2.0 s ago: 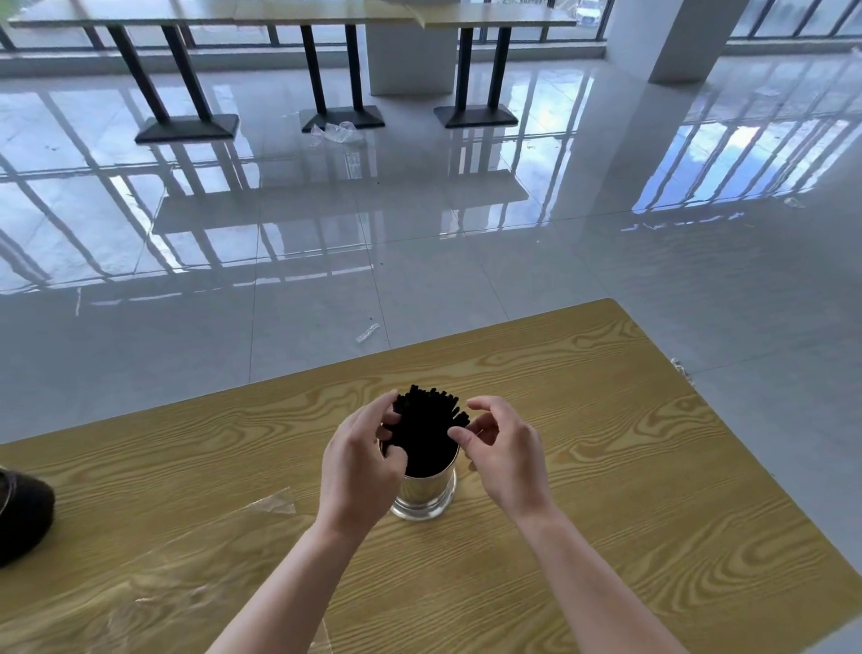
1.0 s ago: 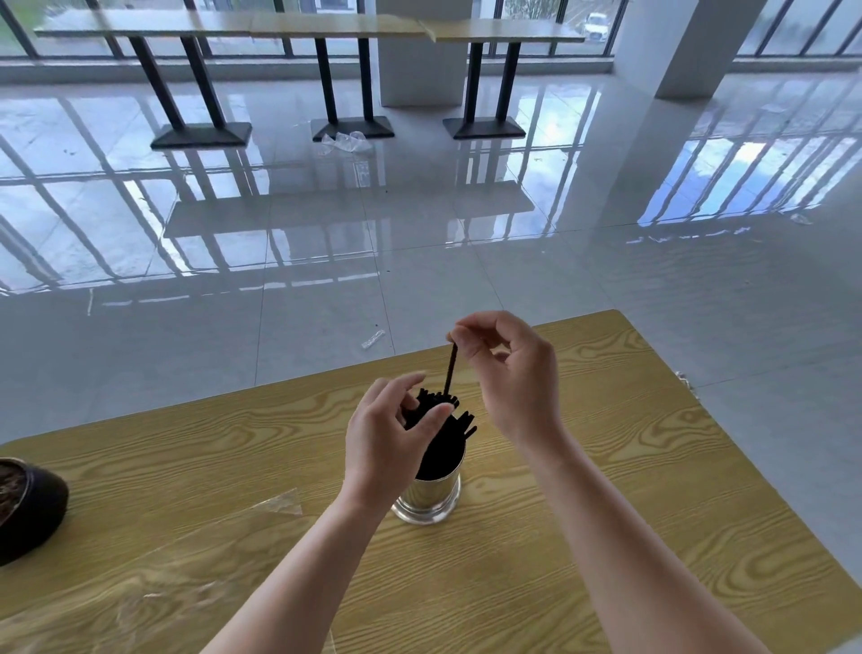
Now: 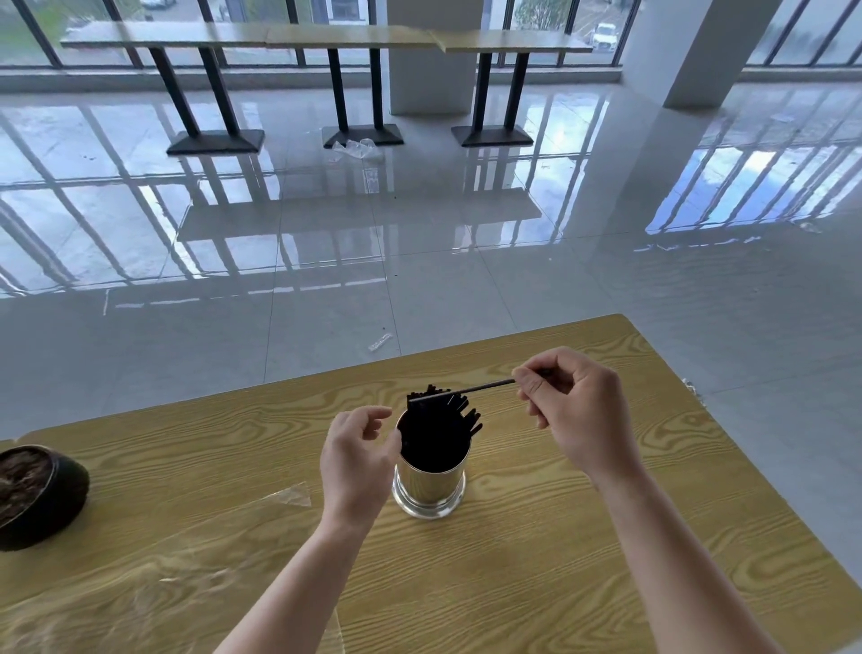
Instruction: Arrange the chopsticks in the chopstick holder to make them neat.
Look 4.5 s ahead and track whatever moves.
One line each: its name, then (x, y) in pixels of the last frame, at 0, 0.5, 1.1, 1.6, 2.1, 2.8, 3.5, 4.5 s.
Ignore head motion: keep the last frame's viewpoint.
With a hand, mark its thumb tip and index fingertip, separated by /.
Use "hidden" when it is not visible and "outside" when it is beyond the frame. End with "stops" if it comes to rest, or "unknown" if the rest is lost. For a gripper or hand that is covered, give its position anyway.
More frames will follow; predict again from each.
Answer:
single black chopstick: hidden hidden hidden hidden hidden (433, 351) (417, 389) (477, 391)
left hand: (399, 432)/(394, 415) (421, 440)/(408, 402) (414, 439)/(403, 394) (423, 440)/(394, 385) (421, 410)/(415, 381) (432, 377)/(418, 353) (401, 384)/(403, 389) (415, 427)/(407, 390)
right hand: (519, 372)/(521, 378) (443, 392)/(449, 392) (488, 405)/(492, 393) (449, 392)/(451, 390) (427, 380)/(420, 379) (444, 295)/(447, 299) (475, 403)/(469, 389) (486, 348)/(499, 357)

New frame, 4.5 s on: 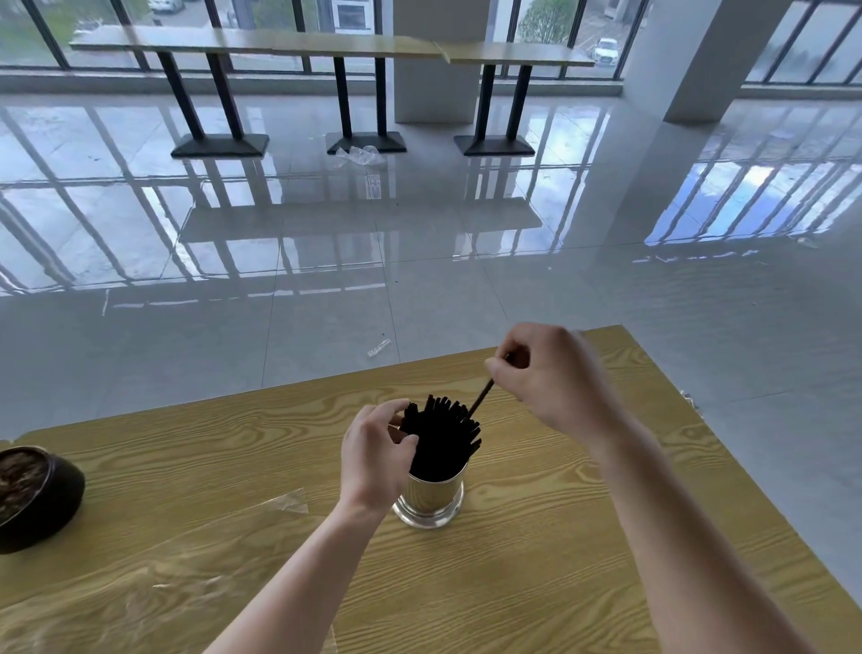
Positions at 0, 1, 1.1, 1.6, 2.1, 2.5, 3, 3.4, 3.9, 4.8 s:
bunch of black chopsticks: (440, 432) (440, 432) (440, 432) (430, 419) (426, 411) (419, 413) (413, 417) stops
left hand: (415, 435)/(408, 398) (407, 439)/(385, 397) (413, 440)/(389, 399) (423, 438)/(417, 407) (424, 434)/(421, 412) (420, 432)/(412, 428) (409, 434)/(385, 400) (405, 429)/(414, 414) (409, 432)/(392, 392) (407, 425)/(413, 429)
right hand: (488, 358)/(500, 367) (495, 441)/(501, 415) (472, 468)/(494, 427) (437, 435)/(444, 410) (421, 430)/(431, 418) (414, 420)/(427, 421) (437, 423)/(455, 383) (409, 421)/(412, 416) (415, 418)/(423, 403) (409, 390)/(413, 394)

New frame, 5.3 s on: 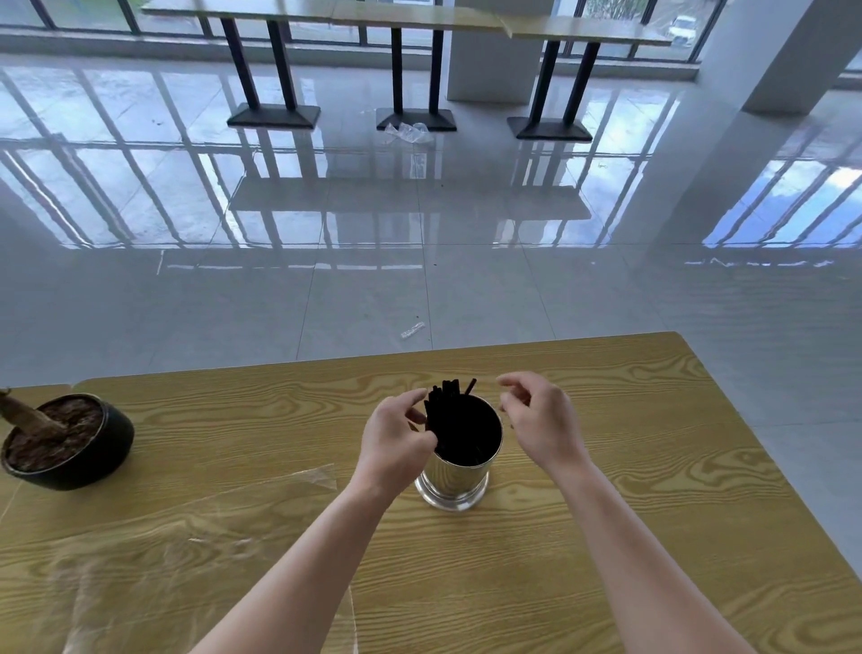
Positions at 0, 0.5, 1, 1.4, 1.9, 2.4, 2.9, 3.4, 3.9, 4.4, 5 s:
left hand: (432, 435)/(428, 387) (450, 426)/(443, 396) (456, 458)/(430, 403) (447, 412)/(422, 377) (444, 407)/(439, 392) (453, 425)/(446, 394) (447, 400)/(455, 398) (438, 407)/(438, 415) (439, 403)/(433, 410) (441, 402)/(440, 407) (441, 400)/(442, 397)
right hand: (506, 393)/(498, 378) (464, 375)/(462, 372) (467, 389)/(466, 389) (477, 404)/(461, 381) (453, 404)/(456, 393) (467, 419)/(462, 384) (458, 396)/(456, 398) (467, 405)/(463, 395) (449, 399)/(442, 361) (469, 404)/(482, 359) (458, 396)/(468, 352)

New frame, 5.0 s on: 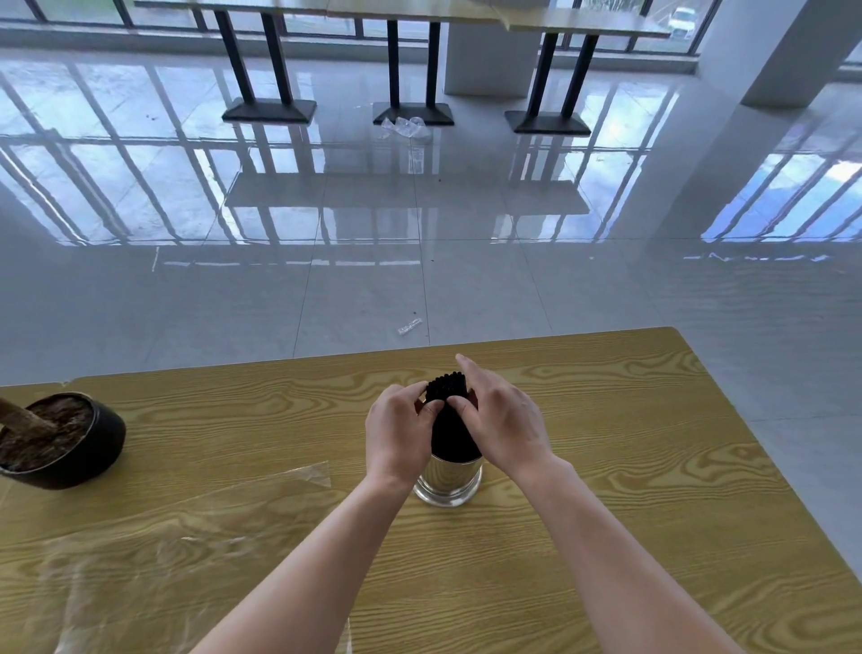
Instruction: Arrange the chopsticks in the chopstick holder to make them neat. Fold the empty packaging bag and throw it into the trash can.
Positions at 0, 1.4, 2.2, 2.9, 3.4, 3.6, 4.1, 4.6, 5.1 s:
clear plastic packaging bag: (197, 560) (197, 560) (197, 560) (197, 560) (197, 560) (197, 560) (197, 560) (242, 578) (249, 576)
left hand: (435, 397)/(436, 394) (440, 391)/(435, 396) (432, 408)/(424, 382) (434, 394)/(417, 375) (416, 410)/(398, 376) (412, 416)/(387, 373) (260, 494)/(219, 434) outside/(13, 641) outside
right hand: (452, 393)/(463, 348) (469, 389)/(466, 376) (477, 398)/(474, 377) (475, 396)/(471, 390) (478, 397)/(485, 366) (470, 399)/(478, 368) (323, 473)/(322, 429) (309, 582)/(326, 556) (308, 627)/(340, 603)

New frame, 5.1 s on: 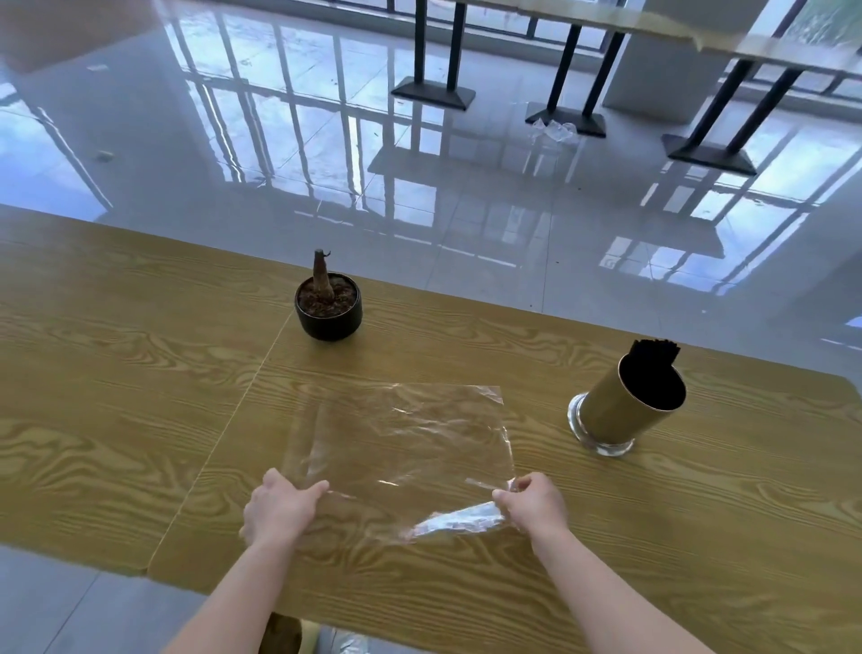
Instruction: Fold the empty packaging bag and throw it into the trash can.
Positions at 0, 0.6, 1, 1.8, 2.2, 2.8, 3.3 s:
clear plastic packaging bag: (401, 458) (400, 463) (365, 448) (354, 473) (258, 533) outside outside
left hand: (324, 481)/(276, 485) (338, 521)/(330, 482) (330, 475)/(353, 491) (307, 510)/(301, 510) (189, 640)/(188, 638) outside outside
right hand: (492, 492)/(512, 487) (482, 455)/(492, 433) (345, 526)/(349, 493) (395, 487)/(408, 500) (321, 567)/(330, 566) outside outside

